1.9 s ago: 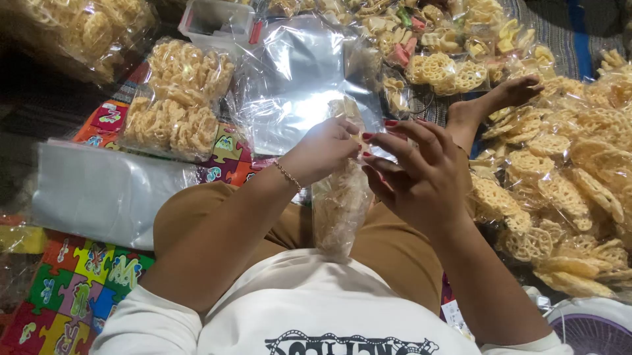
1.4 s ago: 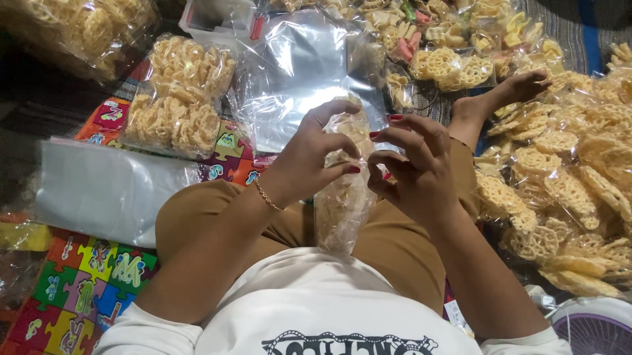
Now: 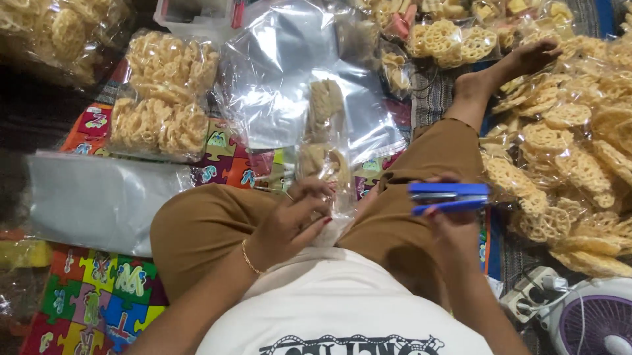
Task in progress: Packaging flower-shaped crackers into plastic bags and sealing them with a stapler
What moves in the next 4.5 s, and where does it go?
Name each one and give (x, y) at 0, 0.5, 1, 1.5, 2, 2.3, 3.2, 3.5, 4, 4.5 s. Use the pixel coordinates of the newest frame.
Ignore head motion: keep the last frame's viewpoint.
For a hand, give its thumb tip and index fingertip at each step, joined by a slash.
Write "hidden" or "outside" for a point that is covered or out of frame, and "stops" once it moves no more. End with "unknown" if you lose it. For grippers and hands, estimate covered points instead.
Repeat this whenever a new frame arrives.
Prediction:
large labelled bag of crackers: (326, 153) (315, 159) (315, 158) (313, 157) (300, 112) (304, 115) (297, 109) stops
blue stapler: (449, 195) (364, 234) (359, 236) (436, 204) (485, 218) (445, 202) (433, 201) stops
left hand: (329, 219)/(327, 216) (321, 226)/(326, 226) (324, 230)/(321, 228) (322, 204)/(313, 180) (206, 99)/(199, 90) (266, 116)/(261, 103) (338, 114)/(328, 89) (337, 115)/(329, 90) (337, 115)/(329, 90) (320, 108)/(322, 78)
right hand: (429, 208)/(445, 180) (331, 246)/(356, 224) (330, 243)/(349, 226) (402, 215)/(431, 192) (468, 216)/(493, 205) (426, 203)/(466, 187) (409, 206)/(446, 186) stops

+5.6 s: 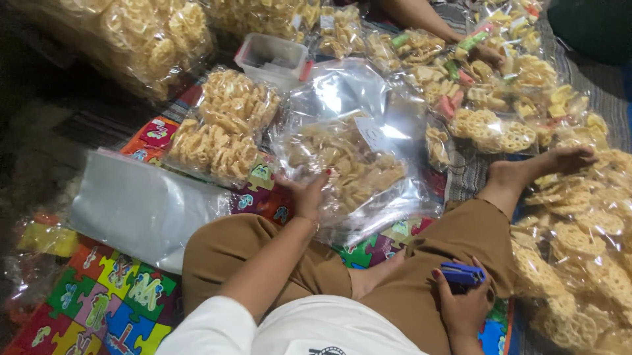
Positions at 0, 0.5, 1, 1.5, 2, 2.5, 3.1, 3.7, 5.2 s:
large labelled bag of crackers: (341, 166) (210, 111) (209, 118) (196, 103) (202, 94) (205, 99) stops
blue stapler: (461, 274) (456, 268) (454, 266) (455, 265) (453, 263) (449, 261) (462, 271) (514, 326) (496, 342)
left hand: (328, 174)/(275, 174) (181, 155)/(144, 163) (196, 156)/(199, 172) (183, 138)/(148, 159) (174, 123)/(148, 155) (351, 202)/(335, 169) (326, 222)/(339, 200) (340, 221)/(338, 217) (338, 274)/(339, 249)
right hand: (437, 271)/(476, 260) (434, 266)/(472, 255) (434, 264)/(474, 256) (434, 265)/(474, 257) (433, 266)/(470, 256) (428, 265)/(460, 251) (433, 271)/(468, 257) (492, 322)/(518, 328) (372, 268)/(373, 264)

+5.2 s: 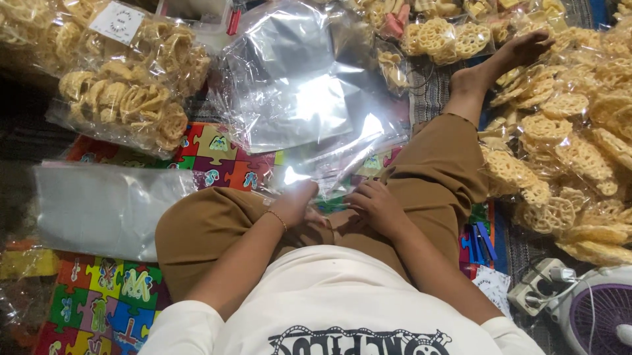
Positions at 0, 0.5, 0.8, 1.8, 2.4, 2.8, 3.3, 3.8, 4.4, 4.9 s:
bunch of small flower cracker packets: hidden hidden hidden hidden hidden hidden hidden (540, 190) (361, 190) (306, 181)
clear plastic bag: (331, 166) (330, 166) (330, 166) (332, 132) (329, 152) (342, 153) stops
left hand: (318, 221)/(313, 198) (312, 190)/(316, 177) (321, 211)/(331, 202) (271, 144)/(286, 84) (286, 197)/(295, 158) (286, 183)/(295, 163) (285, 195)/(297, 173) (296, 191)/(296, 181) (366, 188)/(372, 189) (302, 175)/(300, 174)
right hand: (349, 206)/(348, 202) (346, 201)/(346, 199) (350, 200)/(347, 199) (408, 122)/(400, 101) (360, 172)/(357, 177) (360, 167)/(353, 153) (383, 162)/(379, 156) (517, 196)/(547, 184) (420, 194)/(415, 186) (481, 189)/(497, 188)

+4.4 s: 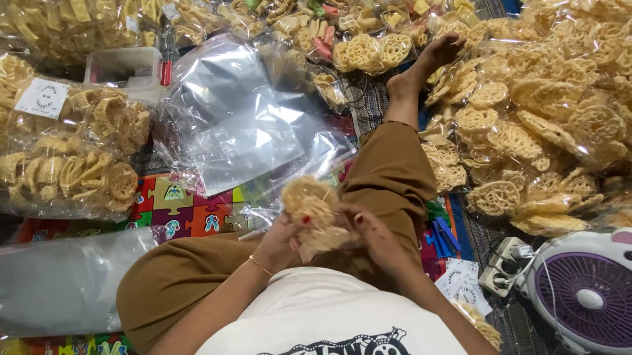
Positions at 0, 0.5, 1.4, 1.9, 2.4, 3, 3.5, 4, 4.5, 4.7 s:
bunch of small flower cracker packets: (316, 217) (261, 219) (290, 211) (310, 222) (303, 227) (311, 205) (314, 202) (464, 123) (374, 176) (307, 207)
left hand: (315, 217)/(322, 217) (255, 214)/(256, 211) (298, 218)/(280, 196) (299, 221)/(279, 197) (281, 235)/(304, 230) (302, 232)/(294, 214) (295, 226)/(284, 191) (279, 221)/(257, 191) (273, 207)/(287, 194) (273, 218)/(274, 218)
right hand: (375, 207)/(369, 200) (438, 185)/(452, 182) (336, 230)/(317, 224) (333, 220)/(330, 207) (332, 218)/(315, 213) (340, 214)/(335, 193) (315, 217)/(324, 196) (452, 126)/(488, 131) (390, 198)/(396, 176) (354, 247)/(338, 215)

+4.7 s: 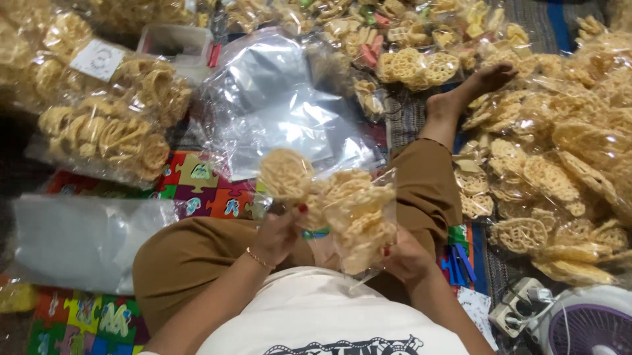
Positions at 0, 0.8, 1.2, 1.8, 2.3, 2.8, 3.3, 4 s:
bunch of small flower cracker packets: (336, 205) (334, 199) (342, 190) (325, 194) (328, 194) (318, 197) (413, 176) (457, 200)
left hand: (299, 211)/(300, 211) (311, 220)/(303, 197) (306, 209)/(280, 184) (313, 206)/(282, 191) (268, 175)/(293, 163) (277, 183)/(283, 180) (300, 190)/(281, 177) (290, 213)/(294, 202)
right hand: (378, 253)/(365, 219) (358, 214)/(370, 189) (357, 218)/(386, 186) (331, 227)/(370, 184) (349, 215)/(371, 184) (323, 218)/(346, 181) (403, 195)/(447, 169) (449, 217)/(493, 197)

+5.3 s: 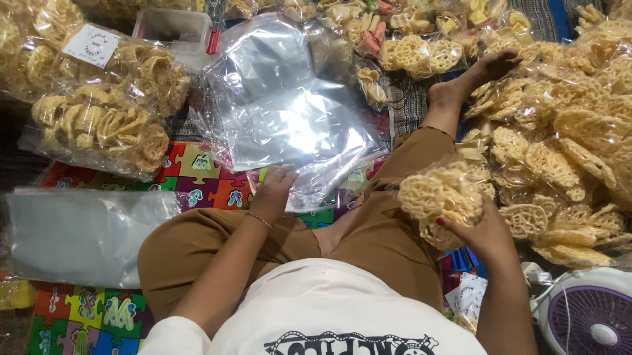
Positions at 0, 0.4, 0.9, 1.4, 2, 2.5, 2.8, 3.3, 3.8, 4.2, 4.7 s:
bunch of small flower cracker packets: (442, 202) (377, 232) (361, 192) (359, 179) (351, 160) (377, 149) (358, 135) (385, 134) (410, 121) (405, 116) (403, 86)
clear plastic bag: (321, 176) (329, 174) (323, 161) (332, 153) (345, 131) (360, 101) (355, 94) (375, 101) (403, 123) (403, 103) (420, 94)
left hand: (286, 183)/(296, 171) (287, 203)/(306, 162) (300, 213)/(323, 170) (307, 200)/(334, 168) (353, 209)/(354, 204) (350, 257)/(371, 273) (431, 155)/(450, 146) (451, 273)/(483, 274) (378, 231)/(367, 230) (450, 228)/(450, 220) (444, 297)/(456, 296)
right hand: (440, 222)/(472, 194) (387, 251)/(379, 194) (373, 213)/(377, 172) (354, 201)/(379, 162) (350, 184)/(387, 156) (356, 181)/(412, 154) (370, 170)/(413, 157) (377, 157)/(436, 135) (387, 149)/(441, 134) (375, 136)/(451, 115) (387, 115)/(481, 87)

